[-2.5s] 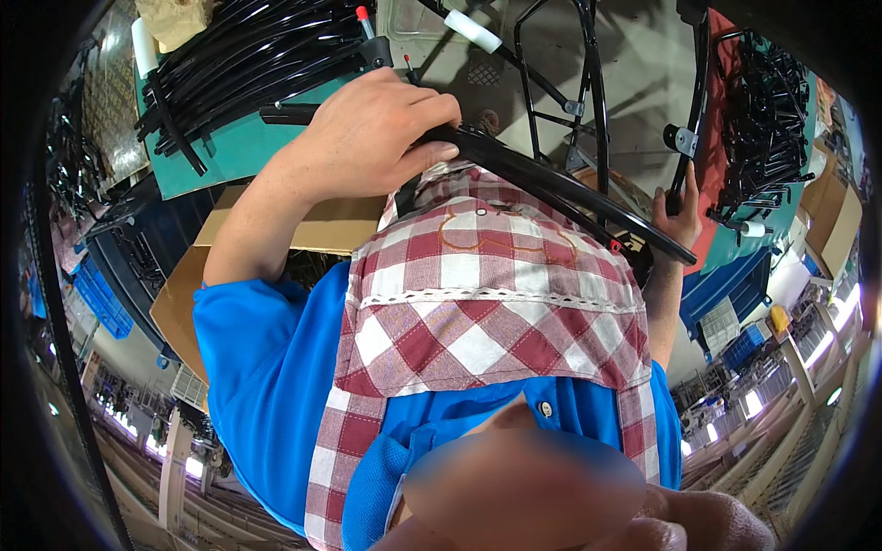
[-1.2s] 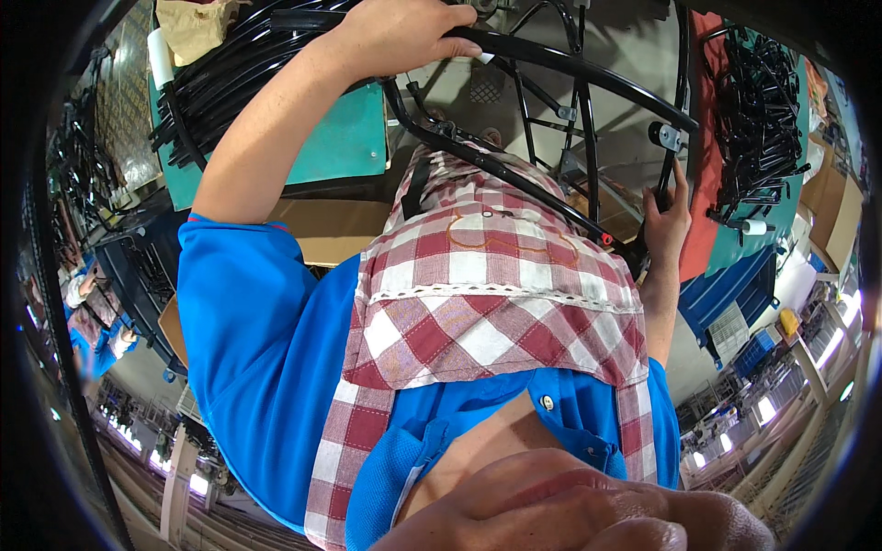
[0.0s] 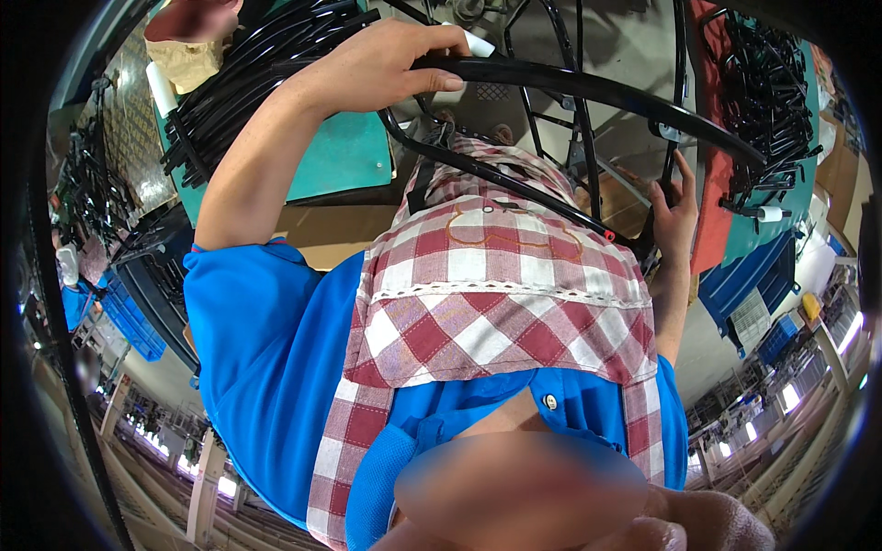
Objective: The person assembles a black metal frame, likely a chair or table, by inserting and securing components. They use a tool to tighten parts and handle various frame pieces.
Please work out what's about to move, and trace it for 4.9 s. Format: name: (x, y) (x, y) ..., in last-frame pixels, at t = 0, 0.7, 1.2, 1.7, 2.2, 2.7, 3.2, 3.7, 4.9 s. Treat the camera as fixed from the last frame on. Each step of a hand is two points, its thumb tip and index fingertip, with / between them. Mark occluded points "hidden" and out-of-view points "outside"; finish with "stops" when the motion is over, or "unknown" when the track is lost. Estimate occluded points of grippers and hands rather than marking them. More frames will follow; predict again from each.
curved black metal tube: (531, 76) (530, 39) (548, 13) (516, 16) (516, 59) (570, 55) (560, 40) (547, 4) (542, 30)
left hand: (460, 81)/(459, 60) (439, 42)/(438, 29) (433, 28)/(442, 9) (420, 28)/outside (419, 60)/(420, 53) (450, 68)/(444, 69) (475, 29)/(465, 27) outside outside
right hand: (655, 185)/(676, 154) (660, 182)/(682, 155) (656, 181)/(678, 155) (657, 179)/(678, 152) (657, 175)/(679, 149) (659, 177)/(678, 151) (660, 178)/(680, 152) (659, 180)/(680, 153) (642, 151)/(656, 135)

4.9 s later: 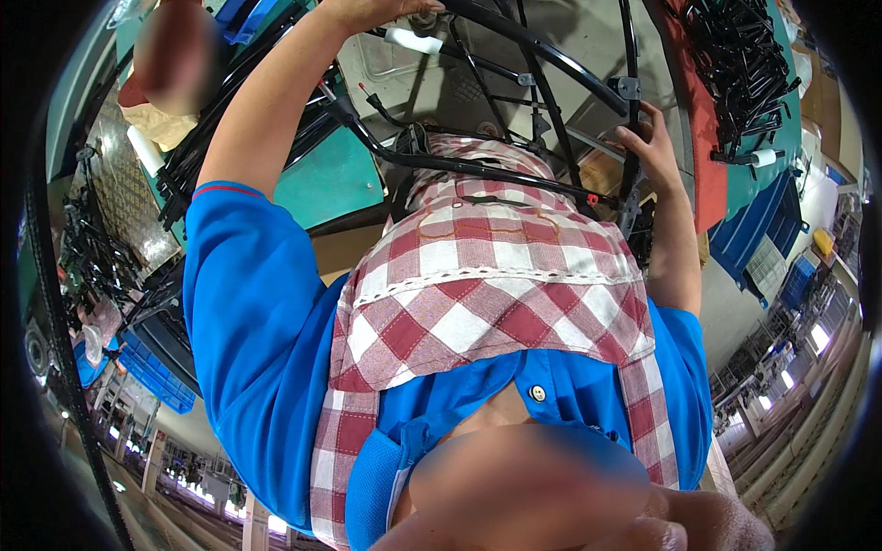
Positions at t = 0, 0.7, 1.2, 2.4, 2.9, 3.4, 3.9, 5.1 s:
curved black metal tube: (496, 25) (442, 0) outside (466, 4) (490, 14) (527, 20) (509, 25) (582, 60)
black tubular folding frame: (537, 99) (543, 97) (562, 104) (574, 106) (557, 116) (571, 134) (578, 128) (572, 137)
left hand: (431, 8)/outside (358, 4)/outside (375, 49)/(393, 50) (411, 57)/(422, 55) (430, 150)/(454, 165) (472, 161)/(476, 188) (465, 160)/(473, 190) (452, 169)/(463, 201)
right hand: (623, 124)/(634, 105) (635, 100)/(647, 73) (660, 114)/(675, 86) (678, 128)/(688, 99) (656, 119)/(666, 87) (672, 136)/(684, 99) stops

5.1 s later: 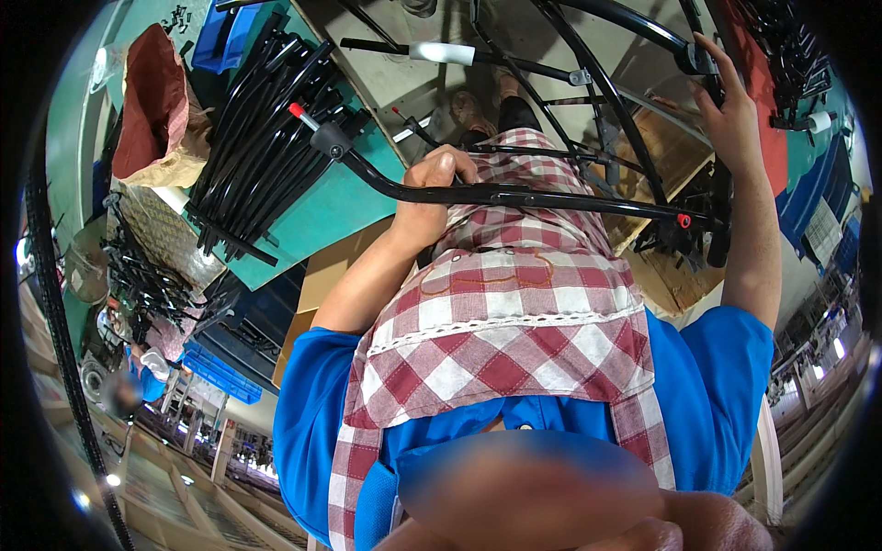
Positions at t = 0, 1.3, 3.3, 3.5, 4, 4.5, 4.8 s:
curved black metal tube: (579, 4) (592, 10) outside (495, 2) (439, 13) (441, 27) (439, 19)
black tubular folding frame: (579, 96) (571, 99) (576, 108) (566, 107) (516, 106) (515, 124) (525, 128)
left hand: (447, 154)/(469, 183) (446, 153)/(461, 185) (417, 152)/(440, 178) (393, 153)/(411, 150) (369, 201)/(358, 203) (495, 84)/(475, 65) (512, 114)/(504, 94)
right hand: (696, 85)/(700, 37) (684, 82)/(688, 37) (675, 96)/(687, 65) (663, 93)/(673, 65) (613, 79)/(622, 48) (608, 106)/(609, 79) (612, 112)/(609, 85)

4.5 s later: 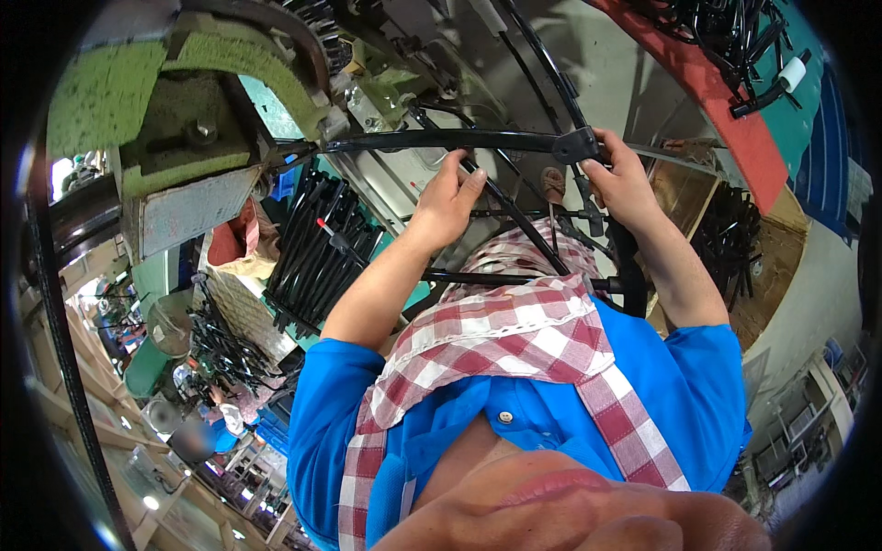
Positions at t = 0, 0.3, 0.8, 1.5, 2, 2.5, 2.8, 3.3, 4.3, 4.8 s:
curved black metal tube: (434, 139) (431, 132) (432, 132) (446, 120) (447, 120) (442, 121) (449, 117) (431, 128) (481, 119) (501, 98)
black tubular folding frame: (510, 204) (519, 206) (516, 192) (516, 172) (519, 154) (517, 157) (521, 162) (538, 163) (538, 188) (564, 168)
left hand: (483, 175)/(472, 162) (506, 196)/(496, 181) (361, 155)/(333, 137) (444, 262)/(435, 244) (450, 223)/(430, 203) (453, 228)/(437, 209) (457, 228)/(438, 212) (344, 147)/(338, 132) (371, 111)/(345, 138) (400, 92)/(372, 93)
right hand: (583, 164)/(582, 138) (588, 168)/(583, 144) (604, 193)/(609, 157) (615, 159)/(617, 126) (620, 153)/(625, 118) (590, 224)/(588, 157) (613, 212)/(593, 186) (624, 251)/(639, 232) (637, 255)/(616, 168) (680, 250)/(669, 162)

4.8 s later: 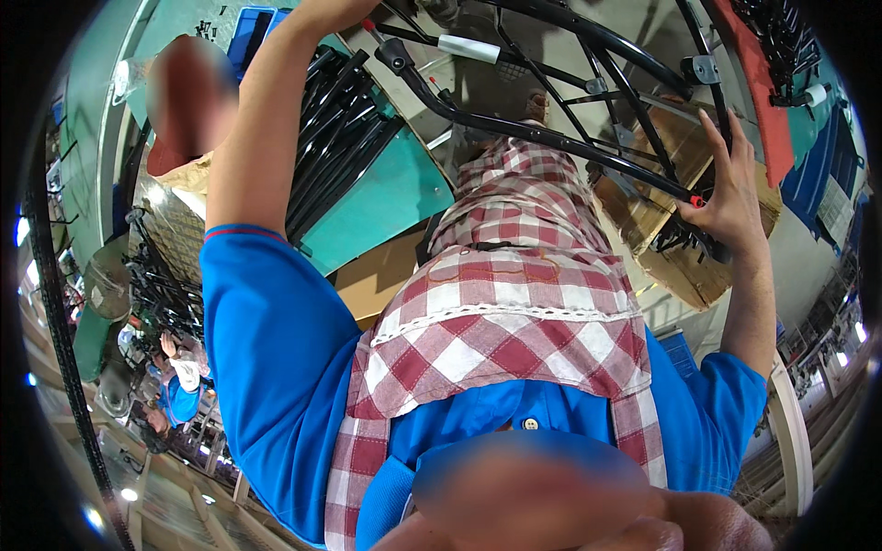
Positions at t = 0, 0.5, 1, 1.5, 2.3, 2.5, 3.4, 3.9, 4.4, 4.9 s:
curved black metal tube: (524, 4) (574, 21) (562, 29) (565, 29) (522, 14) (518, 13) (512, 14) (512, 1) (481, 50) (466, 117)
black tubular folding frame: (586, 90) (594, 93) (579, 98) (574, 101) (569, 102) (564, 103) (560, 105) (570, 101) (568, 130) (548, 141)
left hand: outside outside (326, 4)/outside (326, 4)/outside (316, 22)/(313, 10) outside (329, 17)/(313, 12) (331, 12)/(325, 16) (347, 45)/(359, 32) (358, 115)/(379, 96)
right hand: (695, 197)/(705, 110) (693, 199)/(698, 122) (680, 201)/(685, 127) (676, 207)/(681, 131) (671, 203)/(670, 127) (674, 207)/(675, 132) (667, 210)/(666, 135) (674, 198)/(678, 125) (684, 241)/(689, 159) (653, 164)/(655, 155)

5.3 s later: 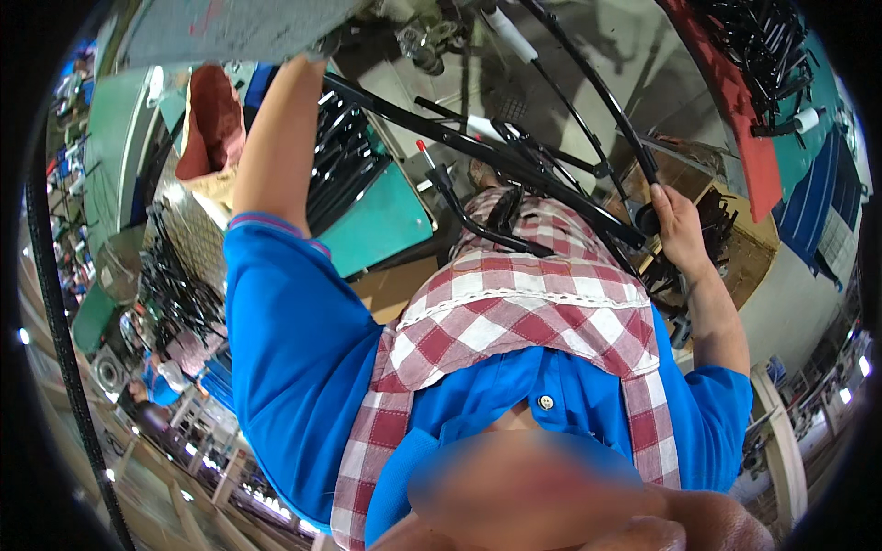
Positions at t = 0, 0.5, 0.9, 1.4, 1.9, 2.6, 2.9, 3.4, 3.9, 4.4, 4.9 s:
curved black metal tube: (475, 149) (510, 149) (507, 150) (501, 150) (507, 160) (521, 130) (499, 125) (483, 127) (494, 136) (486, 155) (492, 177)
black tubular folding frame: (558, 165) (566, 156) (560, 160) (559, 170) (555, 172) (588, 160) (575, 151) (561, 145) (568, 154) (572, 168) (580, 181)
left hand: (353, 28)/(352, 14) (372, 39)/(367, 29) (372, 18)/(370, 10) (396, 37)/(382, 47) (439, 94)/(427, 86) (451, 113)/(449, 97) (425, 113)/(426, 98) (414, 124)/(408, 108) (429, 132)/(424, 116) (422, 146)/(425, 124) (426, 174)/(430, 152)
right hand: (654, 187)/(659, 212) (658, 214)/(663, 235) (648, 209)/(653, 226) (645, 202)/(649, 212) (647, 196)/(651, 211) (691, 164)/(687, 181) (683, 144)/(680, 169) (669, 140)/(668, 160) (678, 161)/(671, 176) (684, 175)/(676, 188) (680, 184)/(674, 191)

